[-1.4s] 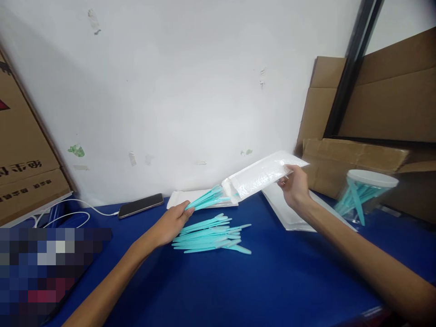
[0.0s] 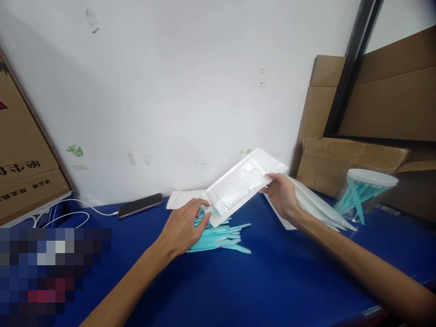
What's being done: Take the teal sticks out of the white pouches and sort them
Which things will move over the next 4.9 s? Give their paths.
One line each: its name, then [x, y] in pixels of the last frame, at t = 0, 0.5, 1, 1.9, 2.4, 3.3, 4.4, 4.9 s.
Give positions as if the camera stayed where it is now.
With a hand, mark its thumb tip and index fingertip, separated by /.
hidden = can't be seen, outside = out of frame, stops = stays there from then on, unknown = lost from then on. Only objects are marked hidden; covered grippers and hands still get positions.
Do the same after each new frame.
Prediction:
white bubble pouch: [242, 184] [237, 193] [236, 191] [262, 170] [204, 192] stops
white bubble pouch: [319, 203] [319, 203] [319, 203] [319, 203] [319, 203] [319, 203] hidden [298, 177]
teal stick: [203, 213] [197, 214] [190, 216] [206, 207] [209, 209] hidden hidden hidden
left hand: [208, 213]/[209, 207] [215, 220]/[215, 220] [215, 222]/[215, 222] [184, 210]/[186, 216] [198, 215]/[199, 213] [203, 217]/[207, 214] [205, 217]/[207, 209] [203, 215]/[206, 205]
right hand: [267, 175]/[268, 177] [259, 182]/[261, 178] [259, 181]/[261, 177] [284, 170]/[290, 167] [244, 193]/[241, 197] [235, 208]/[228, 203] unknown

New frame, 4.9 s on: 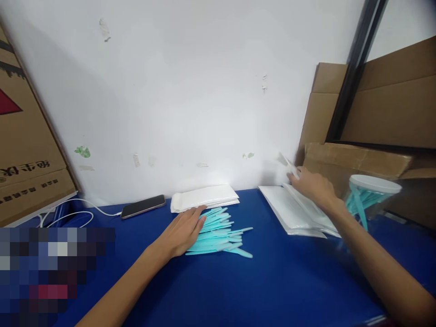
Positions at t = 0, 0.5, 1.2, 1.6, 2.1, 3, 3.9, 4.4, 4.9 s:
white bubble pouch: [300, 182] [274, 209] [235, 198] [230, 198] [230, 199] [235, 193] [233, 190] [252, 198] [248, 198]
left hand: [205, 217]/[208, 208] [216, 222]/[223, 205] [198, 201]/[194, 191] [199, 206]/[197, 195] [204, 206]/[201, 199] [218, 225]/[218, 215] [220, 219]/[221, 221] [228, 228]/[228, 223] [219, 218]/[225, 212]
right hand: [289, 174]/[298, 172] [262, 180]/[254, 195] unknown

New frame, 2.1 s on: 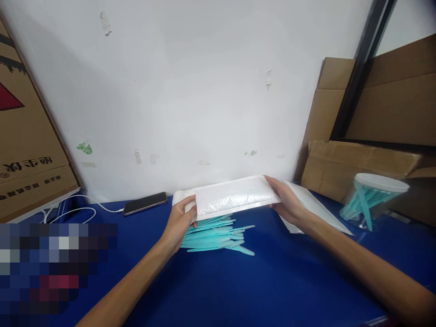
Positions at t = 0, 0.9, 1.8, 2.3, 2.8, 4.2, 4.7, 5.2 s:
white bubble pouch: [233, 196] [239, 190] [238, 186] [257, 194] [254, 194] [250, 175] [240, 176] [236, 181]
bunch of teal sticks: hidden hidden hidden hidden [216, 216] [208, 218] [220, 228] [217, 237]
left hand: [206, 203]/[203, 196] [220, 222]/[220, 213] [222, 217]/[222, 218] [230, 225]/[230, 221] [222, 215]/[228, 209] [226, 214]/[226, 221] [231, 216]/[232, 213] [232, 217]/[230, 213]
right hand: [264, 176]/[259, 182] [262, 182]/[267, 190] [247, 202]/[236, 191] [242, 218]/[239, 220] [247, 208]/[241, 198] [225, 240]/[234, 233] [227, 243]/[234, 253] [230, 241]/[238, 250]

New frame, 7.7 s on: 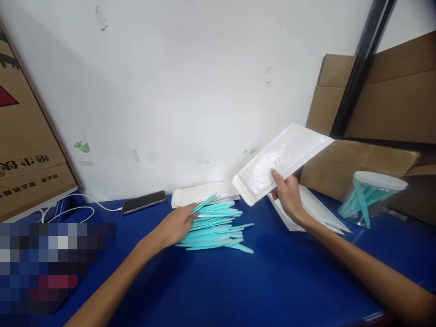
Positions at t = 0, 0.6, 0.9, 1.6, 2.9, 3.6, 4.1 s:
white bubble pouch: [282, 162] [274, 166] [272, 167] [235, 183] [214, 187] [202, 189] [202, 189]
white bubble pouch: [320, 208] [320, 208] [320, 208] [320, 208] [320, 208] [310, 198] [282, 181]
bunch of teal sticks: [213, 206] [212, 212] [213, 214] [218, 214] hidden hidden hidden
left hand: [200, 211]/[201, 215] [200, 215]/[202, 216] [197, 220]/[200, 217] [193, 226]/[206, 211] [209, 216]/[208, 205] [204, 208]/[206, 204] [203, 207]/[209, 188]
right hand: [272, 171]/[276, 190] [269, 171]/[274, 182] [267, 172]/[271, 182] [252, 184]/[244, 194] [234, 190]/[231, 190] [294, 190]/[296, 185] [274, 162]/[271, 154]

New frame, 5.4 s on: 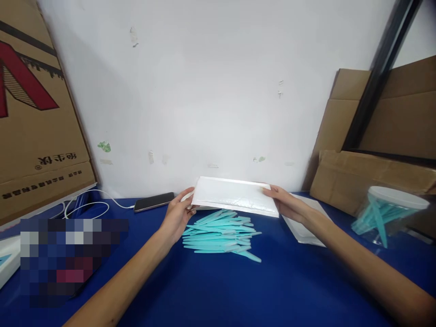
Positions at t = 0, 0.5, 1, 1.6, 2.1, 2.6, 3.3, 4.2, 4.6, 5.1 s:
white bubble pouch: [234, 195] [240, 198] [245, 189] [250, 191] [253, 193] [256, 195] [254, 193] [234, 179] [242, 186] [235, 184]
left hand: [197, 197]/[195, 188] [206, 202]/[205, 194] [215, 210]/[212, 195] [225, 222]/[225, 211] [233, 228]/[229, 220] [239, 235]/[235, 231] [240, 237]/[228, 237] [234, 214]/[234, 212] [242, 223]/[243, 219] [238, 223]/[234, 217]
right hand: [261, 190]/[251, 186] [262, 183]/[258, 186] [286, 169]/[268, 165] [264, 185]/[257, 173] [264, 186]/[259, 175] [263, 189]/[257, 184] [250, 200]/[248, 198] [227, 246]/[241, 247] [234, 246]/[240, 258] [238, 248]/[245, 255]

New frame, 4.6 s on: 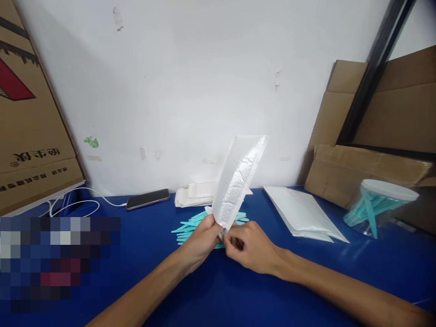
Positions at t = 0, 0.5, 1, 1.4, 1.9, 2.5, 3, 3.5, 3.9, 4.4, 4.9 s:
white bubble pouch: [236, 182] [229, 179] [228, 175] [242, 180] [282, 157] [272, 167] [245, 183] [233, 188] stops
bunch of teal sticks: hidden hidden hidden hidden [227, 199] [218, 205] [217, 212] [217, 216] hidden hidden hidden
left hand: [237, 219]/[237, 215] [232, 219]/[229, 213] [227, 211]/[231, 209] [231, 218]/[232, 213] [207, 216]/[211, 213] [188, 221]/[198, 215] [196, 217]/[198, 216] [194, 221]/[196, 217] [195, 217]/[196, 216] [193, 213]/[195, 214] [190, 209]/[191, 211]
right hand: [228, 242]/[234, 255] [233, 244]/[239, 251] [239, 229]/[244, 237] [244, 197]/[247, 211] [280, 165]/[279, 186] [273, 169]/[273, 183] [254, 182]/[254, 192] [243, 191]/[242, 198] [241, 193]/[241, 204] [240, 198]/[247, 212] [252, 187]/[252, 190]

